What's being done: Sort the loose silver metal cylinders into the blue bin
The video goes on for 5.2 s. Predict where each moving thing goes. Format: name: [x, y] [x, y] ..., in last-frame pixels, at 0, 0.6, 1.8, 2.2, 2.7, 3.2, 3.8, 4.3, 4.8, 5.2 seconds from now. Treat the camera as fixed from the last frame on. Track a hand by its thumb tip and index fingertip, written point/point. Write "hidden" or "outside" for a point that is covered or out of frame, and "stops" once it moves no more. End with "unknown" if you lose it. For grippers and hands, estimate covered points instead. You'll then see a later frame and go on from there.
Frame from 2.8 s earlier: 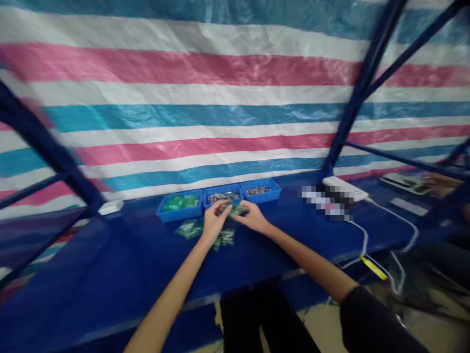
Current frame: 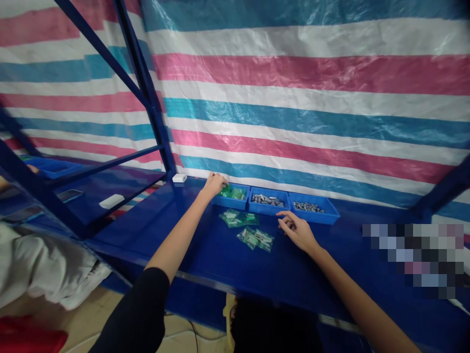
small green plastic bag of parts: [264, 240] [264, 240] [267, 237] [273, 225] [262, 238] [263, 236] [258, 234] [240, 178] [239, 176] [236, 187]
left hand: [225, 185]/[228, 187] [227, 190]/[226, 181] [257, 243]/[257, 229] [259, 242]/[257, 226] [259, 245]/[261, 236] [259, 243]/[258, 239] [252, 239]/[250, 238] [238, 178]/[240, 177] [235, 177]/[238, 175] [234, 186]/[238, 184]
right hand: [280, 222]/[276, 217] [271, 241]/[269, 229] [269, 245]/[269, 233] [272, 233]/[273, 222] [267, 242]/[264, 242] [266, 239]/[265, 231] [262, 239]/[261, 242] [261, 236]/[255, 235] [264, 234]/[257, 236] [263, 234]/[258, 239]

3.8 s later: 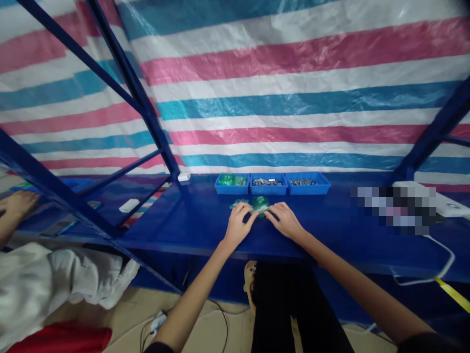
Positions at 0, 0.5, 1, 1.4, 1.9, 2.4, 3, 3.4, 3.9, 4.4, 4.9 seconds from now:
small green plastic bag of parts: [261, 210] [239, 166] [238, 166] [237, 176] [241, 177] hidden hidden hidden hidden hidden hidden
small green plastic bag of parts: hidden [258, 202] [258, 202] [258, 202] [258, 202] [258, 202] [260, 206] [260, 208] [262, 209] [259, 212] [257, 212]
left hand: [257, 214]/[255, 213] [237, 167]/[239, 165] [234, 167]/[237, 165] [234, 175]/[238, 173] [239, 173]/[242, 167] [251, 211]/[252, 206] [250, 217]/[251, 203] [250, 215]/[250, 207] [254, 216]/[252, 207] [248, 212]/[251, 212] [253, 216]/[254, 217]
right hand: [266, 213]/[265, 216] [265, 211]/[259, 211] [266, 209]/[261, 212] [266, 209]/[262, 214] [265, 210]/[263, 214] [261, 219]/[259, 204] [264, 214]/[263, 209] [266, 215]/[261, 203] [270, 207]/[264, 203] [263, 217]/[262, 207] [263, 217]/[262, 212]

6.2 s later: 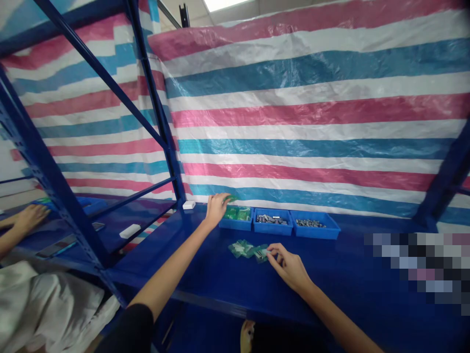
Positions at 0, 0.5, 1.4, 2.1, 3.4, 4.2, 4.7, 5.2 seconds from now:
small green plastic bag of parts: [231, 198] [233, 208] hidden hidden hidden hidden hidden hidden
small green plastic bag of parts: [261, 253] [261, 253] [262, 253] [272, 251] [269, 248] [244, 210] stops
left hand: [229, 199]/[232, 197] [231, 205]/[233, 206] [252, 252]/[256, 246] [260, 247]/[261, 238] [267, 250]/[267, 249] [240, 206]/[244, 205] [241, 206]/[242, 206] [248, 206]/[248, 208]
right hand: [269, 256]/[267, 251] [270, 251]/[269, 252] [264, 262]/[261, 249] [267, 258]/[268, 243] [271, 251]/[275, 244] [273, 247]/[270, 239] [272, 248]/[268, 241] [270, 252]/[265, 246]

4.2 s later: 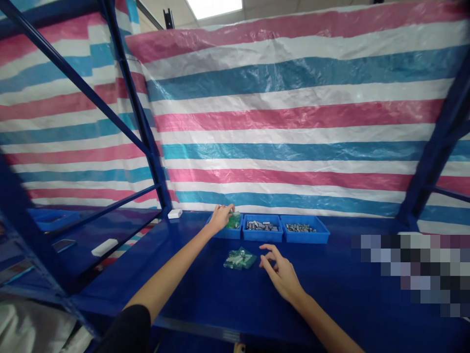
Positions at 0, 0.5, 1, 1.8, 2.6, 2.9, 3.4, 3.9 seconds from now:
small green plastic bag of parts: [246, 260] [246, 260] [246, 260] [253, 264] [266, 256] [263, 269] [257, 259] [218, 203]
left hand: [230, 214]/[234, 212] [230, 213]/[232, 214] [237, 213]/[237, 215] [254, 263]/[254, 258] [259, 268]/[256, 263] [254, 269]/[257, 266] [255, 268]/[254, 265] [217, 205]/[220, 203]
right hand: [263, 258]/[260, 250] [262, 259]/[259, 252] [260, 264]/[255, 257] [256, 275]/[253, 259] [271, 255]/[270, 254] [270, 270]/[266, 271] [266, 269]/[265, 256] [265, 269]/[260, 258]

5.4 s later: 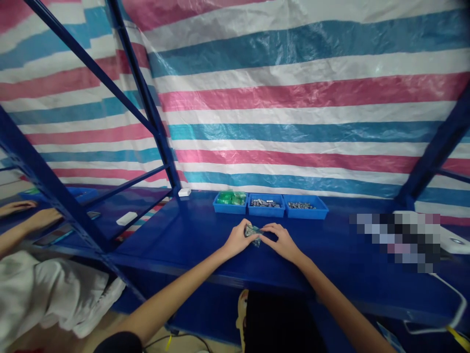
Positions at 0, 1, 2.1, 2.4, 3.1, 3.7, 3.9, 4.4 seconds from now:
blue bin of small metal parts: [305, 207] [305, 207] [305, 207] [305, 207] [305, 207] [305, 207] [304, 206] [313, 231]
small green plastic bag of parts: [253, 233] [266, 233] [224, 194] [228, 197] hidden hidden hidden hidden
left hand: [259, 236]/[252, 230] [263, 237]/[262, 234] [223, 192]/[225, 193] [228, 193]/[226, 194] [259, 237]/[264, 235] [261, 238]/[264, 236] [260, 237]/[264, 236] [279, 244]/[283, 238]
right hand: [262, 237]/[261, 233] [270, 234]/[270, 232] [264, 235]/[262, 225] [265, 237]/[261, 226] [267, 244]/[262, 239] [294, 220]/[292, 207] [306, 218]/[306, 207] [327, 237]/[323, 226]

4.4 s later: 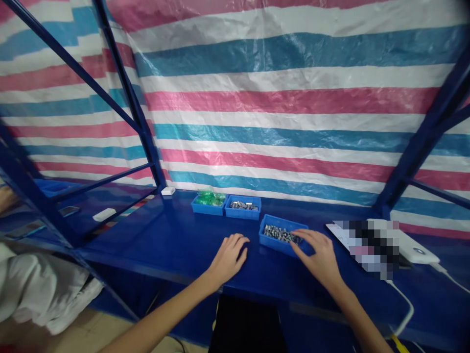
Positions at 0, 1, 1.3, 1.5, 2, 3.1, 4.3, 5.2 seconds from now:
blue bin of small metal parts: [283, 235] [281, 211] [280, 210] [281, 211] [281, 211] [281, 211] [281, 211] [296, 243]
left hand: [246, 248]/[251, 242] [266, 242]/[270, 238] [266, 242]/[269, 238] [265, 241]/[267, 238] [266, 243]/[267, 238] [250, 237]/[249, 236] [249, 236]/[248, 236] [300, 231]/[295, 218]
right hand: [292, 242]/[290, 232] [285, 218]/[283, 216] [285, 219]/[283, 216] [279, 224]/[279, 219] [266, 239]/[269, 244] [250, 231]/[253, 239] [253, 228]/[254, 233] [308, 241]/[309, 240]

